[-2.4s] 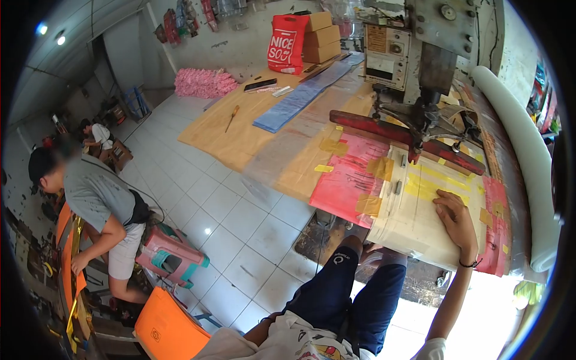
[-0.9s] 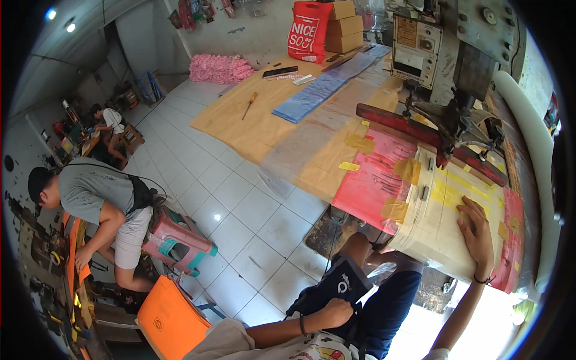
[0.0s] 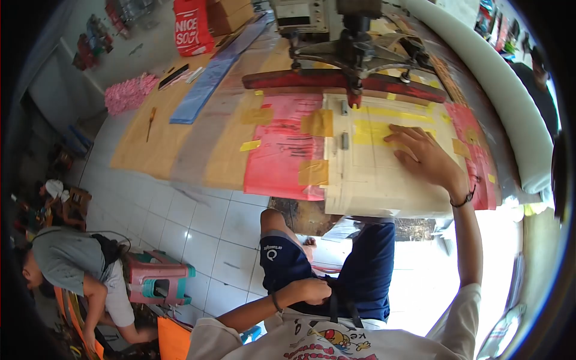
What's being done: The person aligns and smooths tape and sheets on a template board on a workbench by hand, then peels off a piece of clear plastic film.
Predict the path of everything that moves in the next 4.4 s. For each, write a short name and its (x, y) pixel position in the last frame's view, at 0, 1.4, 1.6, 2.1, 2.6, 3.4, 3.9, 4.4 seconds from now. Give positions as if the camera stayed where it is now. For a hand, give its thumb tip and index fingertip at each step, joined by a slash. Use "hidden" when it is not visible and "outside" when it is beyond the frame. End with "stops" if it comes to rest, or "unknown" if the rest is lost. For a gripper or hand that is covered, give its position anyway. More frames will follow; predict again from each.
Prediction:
left hand: (324, 303)/(319, 298) (393, 193)/(403, 181) (398, 191)/(405, 181) (394, 185)/(397, 174) (363, 160)/(369, 124) (377, 148)/(373, 111) (377, 145)/(371, 111) (374, 150)/(370, 111)
right hand: (399, 155)/(391, 142) (387, 137)/(379, 123) (384, 133)/(378, 118) (382, 131)/(378, 117) (384, 121)/(378, 106) (385, 122)/(379, 107) (385, 123)/(378, 106) (383, 128)/(380, 108)

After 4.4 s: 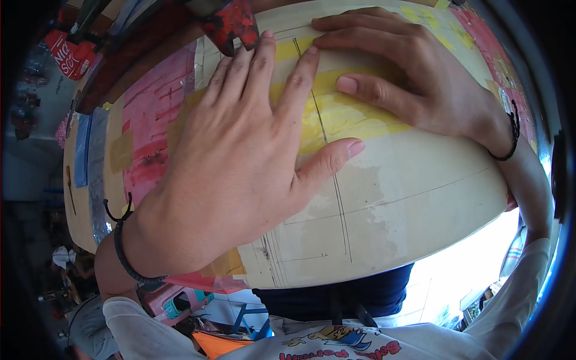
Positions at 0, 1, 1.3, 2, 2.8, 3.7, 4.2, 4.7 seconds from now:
left hand: (335, 146)/(301, 50) (320, 168)/(292, 66) (319, 168)/(292, 64) unknown
right hand: (349, 92)/(325, 35) (353, 88)/(327, 29) (352, 83)/(329, 28) (354, 63)/(330, 30) (355, 62)/(332, 33) unknown

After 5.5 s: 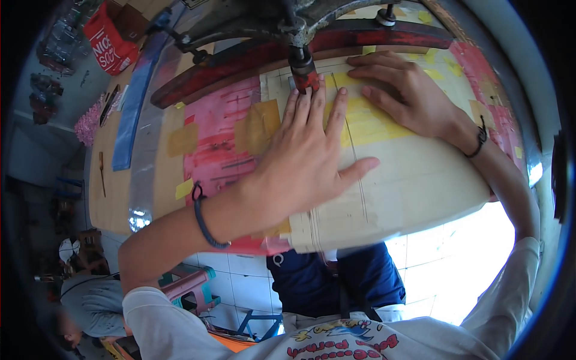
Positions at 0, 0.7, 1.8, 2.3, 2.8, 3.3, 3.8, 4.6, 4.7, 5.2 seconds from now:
left hand: (369, 162)/(334, 89) (349, 294)/(339, 275) (320, 231)/(303, 209) (318, 209)/(305, 199) (311, 210)/(299, 203) (304, 211)/(293, 205) (297, 207)/(287, 203) (313, 217)/(318, 217) (309, 212)/(318, 217) (310, 213)/(319, 217)
right hand: (371, 90)/(359, 72) (399, 214)/(400, 190) (339, 225)/(357, 201) (335, 204)/(346, 190) (336, 202)/(348, 189) unknown

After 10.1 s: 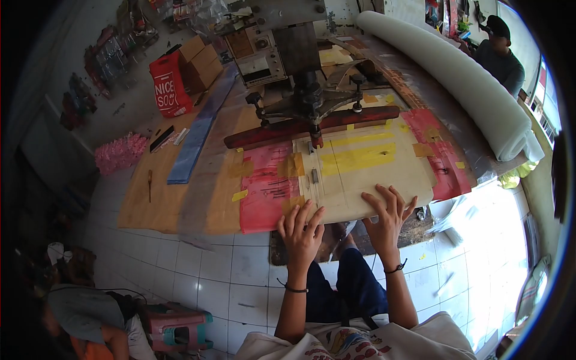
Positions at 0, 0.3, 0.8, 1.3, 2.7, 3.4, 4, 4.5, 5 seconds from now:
left hand: (318, 222)/(322, 208) (318, 222)/(322, 208) (318, 222)/(321, 208) (318, 223)/(321, 208) (330, 224)/(321, 208) (331, 224)/(323, 210) (339, 238)/(322, 215) (329, 230)/(320, 215) (326, 231)/(315, 230)
right hand: (368, 218)/(364, 197) (367, 218)/(364, 197) (366, 217)/(364, 197) (366, 219)/(365, 197) (363, 225)/(366, 200) (328, 157)/(332, 142) (325, 162)/(329, 141) (331, 159)/(337, 147) (339, 160)/(342, 149)

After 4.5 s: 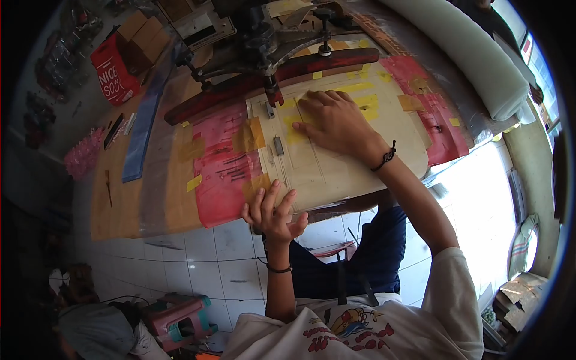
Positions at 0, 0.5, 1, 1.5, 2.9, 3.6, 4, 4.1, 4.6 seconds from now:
clear plastic film: (304, 115) (301, 118) (304, 104) (307, 110) (317, 130) (306, 121) (302, 116) (300, 117) (296, 120)
left hand: (305, 211)/(292, 193) (302, 213)/(289, 212) (298, 160)/(275, 127) (287, 112)/(291, 124) (301, 137)/(289, 155) (285, 125)/(274, 147) (287, 130)/(274, 144) (286, 132)/(273, 144) (291, 131)/(269, 144)
right hand: (296, 121)/(304, 104) (308, 121)/(309, 106) (312, 98)/(315, 87) (325, 89)/(323, 64) (306, 111)/(307, 74) (310, 96)/(307, 74) (313, 94)/(315, 70) (312, 93)/(317, 71) (312, 92)/(320, 72)

